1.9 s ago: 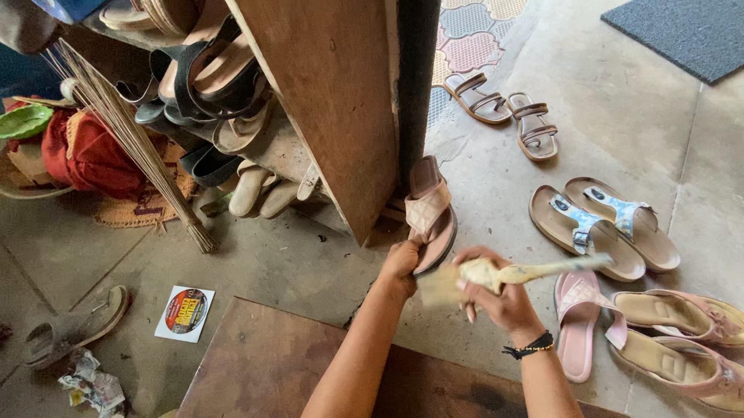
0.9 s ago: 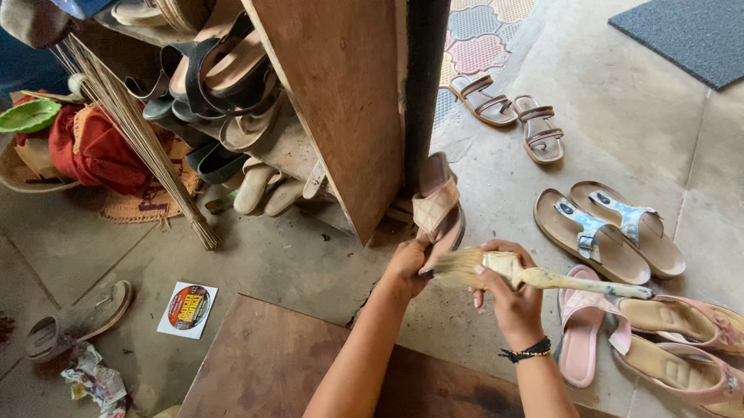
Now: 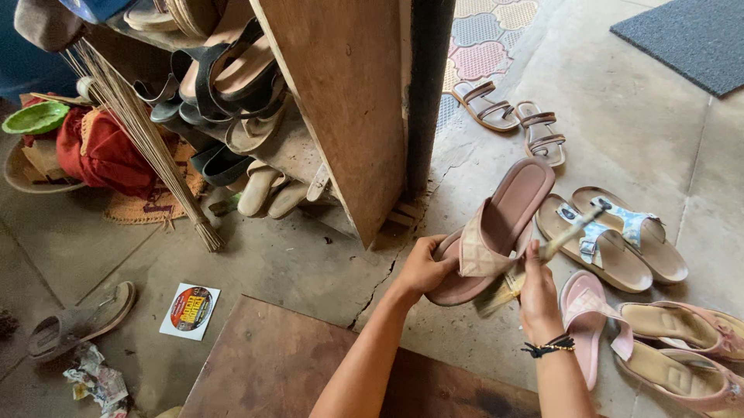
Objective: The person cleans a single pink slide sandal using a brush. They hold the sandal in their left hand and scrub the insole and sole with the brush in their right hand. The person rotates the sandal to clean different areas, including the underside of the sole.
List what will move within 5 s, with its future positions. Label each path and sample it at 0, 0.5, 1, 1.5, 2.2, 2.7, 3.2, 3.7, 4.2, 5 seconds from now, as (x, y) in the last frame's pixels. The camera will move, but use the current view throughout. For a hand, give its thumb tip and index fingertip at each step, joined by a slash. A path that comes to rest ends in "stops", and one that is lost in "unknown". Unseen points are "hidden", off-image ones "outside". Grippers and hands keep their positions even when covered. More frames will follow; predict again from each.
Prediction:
pink slide sandal: (492, 236) (494, 247) (518, 236) (509, 232) (485, 243) (418, 264) (441, 271) (440, 259) (434, 257) (435, 264)
wooden-handled paintbrush: (543, 257) (527, 271) (538, 273) (524, 270) (503, 287) (493, 290) (514, 274) (499, 283) (494, 286) (506, 296)
left hand: (462, 257)/(466, 243) (452, 249)/(434, 244) (477, 257)/(459, 237) (484, 265)/(461, 248) (457, 254)/(430, 250) (430, 259)/(421, 245) (428, 238)/(419, 251) (417, 226)/(422, 240) (403, 226)/(411, 225) (411, 223)/(406, 243)
right hand: (534, 250)/(513, 253) (515, 263)/(499, 268) (522, 260)/(520, 261) (502, 265)/(498, 274) (489, 278)/(488, 286) (485, 275)/(479, 277) (512, 262)/(505, 259) (485, 284)/(479, 259) (481, 283)/(477, 261) (475, 284)/(468, 269)

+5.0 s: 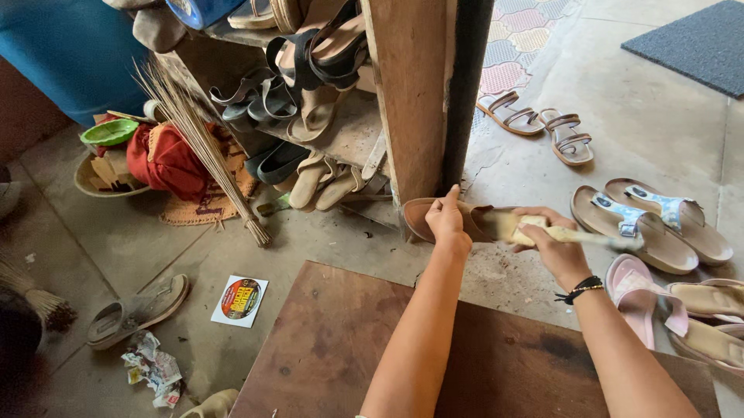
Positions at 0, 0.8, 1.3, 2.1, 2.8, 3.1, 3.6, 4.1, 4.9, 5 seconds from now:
pink slide sandal: (478, 223) (480, 220) (477, 218) (487, 213) (510, 215) (513, 216) (510, 239) (501, 230) (497, 234) (491, 233)
wooden-handled paintbrush: (551, 232) (566, 228) (564, 229) (586, 223) (626, 229) (626, 228) (556, 229) (543, 235) (581, 224) (571, 223)
left hand: (454, 187)/(450, 205) (462, 195)/(453, 205) (462, 193)/(449, 203) (457, 192)/(456, 197) (481, 203)/(490, 216) (486, 203)/(491, 220) (518, 245)/(505, 191) (495, 246)/(506, 213) (491, 233)/(504, 208) (487, 229)/(500, 204)
right hand: (522, 225)/(514, 214) (547, 217)/(544, 204) (540, 221)/(535, 209) (572, 204)/(569, 199) (564, 210)/(589, 196) (567, 210)/(593, 199) (523, 231)/(552, 212) (513, 231)/(525, 215) (539, 216)/(546, 202) (525, 225)/(541, 201)

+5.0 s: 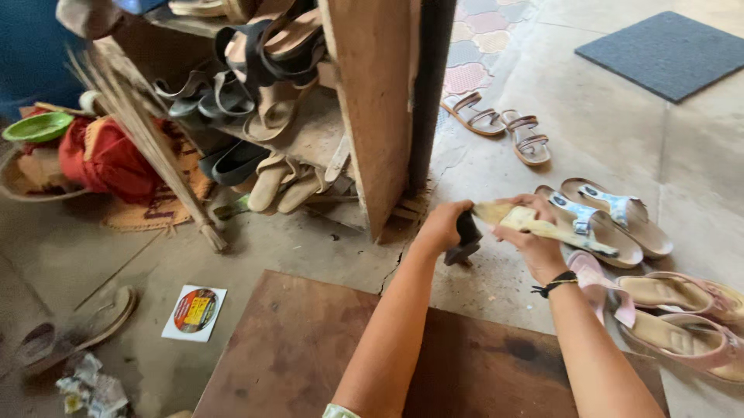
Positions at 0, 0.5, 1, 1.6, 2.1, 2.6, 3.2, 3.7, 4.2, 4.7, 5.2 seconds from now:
wooden-handled paintbrush: (541, 226) (534, 211) (524, 215) (519, 218) (513, 226) (523, 221) (518, 221) (531, 213) (527, 215) (529, 209) (535, 207)
left hand: (460, 232)/(472, 207) (459, 231)/(467, 208) (457, 231)/(462, 207) (461, 227)/(457, 206) (478, 234)/(458, 207) (468, 228)/(446, 208) (466, 224)/(443, 203) (471, 236)/(451, 202) (467, 246)/(454, 194) (461, 247)/(455, 200) (467, 246)/(455, 200)
right hand: (497, 229)/(511, 205) (492, 217)/(499, 201) (487, 219)/(495, 203) (484, 215)/(490, 197) (483, 219)/(483, 198) (487, 219)/(486, 198) (491, 223)/(489, 209) (505, 203)/(502, 195) (499, 208)/(495, 205) (502, 204)/(495, 199) (516, 198)/(512, 194)

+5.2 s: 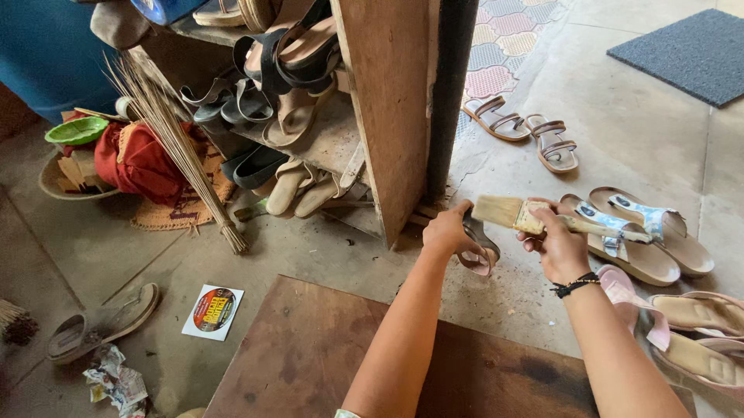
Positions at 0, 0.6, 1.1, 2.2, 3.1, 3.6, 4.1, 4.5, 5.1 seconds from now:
pink slide sandal: (479, 244) (475, 247) (475, 247) (463, 247) (467, 244) (468, 245) (462, 240) (465, 235) (467, 234)
wooden-handled paintbrush: (555, 221) (537, 225) (536, 227) (515, 228) (519, 238) (522, 232) (519, 235) (513, 246) (515, 244)
left hand: (481, 257)/(471, 209) (466, 247)/(462, 204) (468, 251)/(461, 206) (447, 237)/(444, 204) (439, 233)/(449, 202) (445, 235)/(455, 206) (440, 235)/(454, 205) (441, 235)/(457, 202) (456, 235)/(461, 200)
right hand: (535, 211)/(530, 205) (514, 223)/(511, 211) (511, 223)/(510, 213) (495, 227)/(487, 215) (493, 244)/(483, 232) (498, 235)/(489, 222) (495, 241)/(484, 230) (503, 249)/(499, 241) (503, 248)/(499, 238)

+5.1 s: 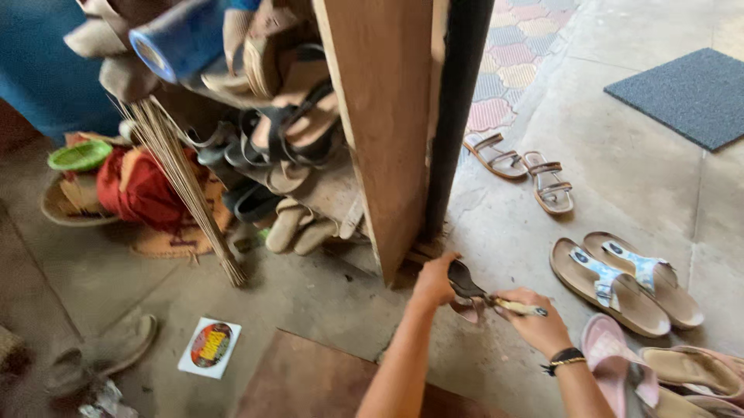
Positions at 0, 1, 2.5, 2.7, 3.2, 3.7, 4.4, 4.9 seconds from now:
wooden-handled paintbrush: (509, 305) (494, 332) (487, 335) stops
left hand: (454, 289)/(460, 253) (470, 312)/(461, 272) (468, 309)/(455, 264) (473, 308)/(459, 266) (470, 307)/(458, 267) (472, 306)/(459, 264) (468, 308)/(450, 262) (467, 305)/(451, 265)
right hand: (498, 309)/(494, 297) (479, 326)/(478, 312) (472, 323)/(476, 307) stops

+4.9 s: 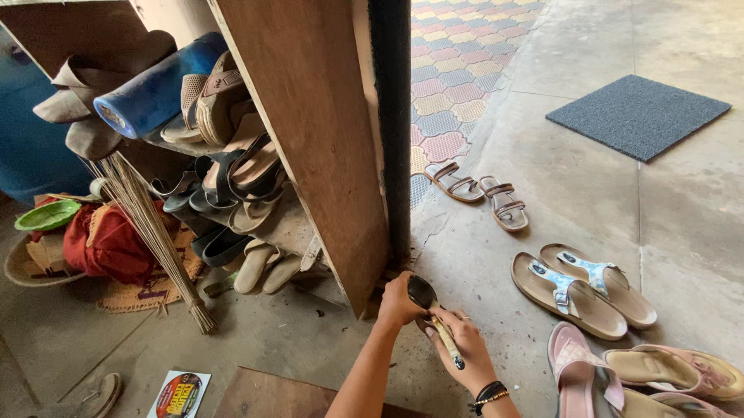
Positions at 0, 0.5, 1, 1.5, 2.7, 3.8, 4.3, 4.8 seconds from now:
pink slide sandal: (421, 296) (422, 294) (421, 297) (424, 298) (414, 314) (406, 298) (414, 299) (412, 327)
wooden-handled paintbrush: (446, 339) (446, 337) (444, 336) (452, 329) (469, 329) (471, 327) (483, 311) (449, 301)
left hand: (431, 314)/(413, 277) (428, 310)/(411, 277) (427, 312)/(410, 283) (430, 305)/(412, 293) (420, 259)/(402, 269) (393, 246)/(389, 264) (394, 244)/(391, 265) (419, 265)/(429, 276)
right hand: (430, 330)/(431, 311) (429, 328)/(433, 310) (427, 327)/(429, 311) (432, 320)/(436, 311) (440, 319)/(434, 307) (444, 326)/(438, 320) (462, 310)/(456, 315) (422, 315)/(441, 328)

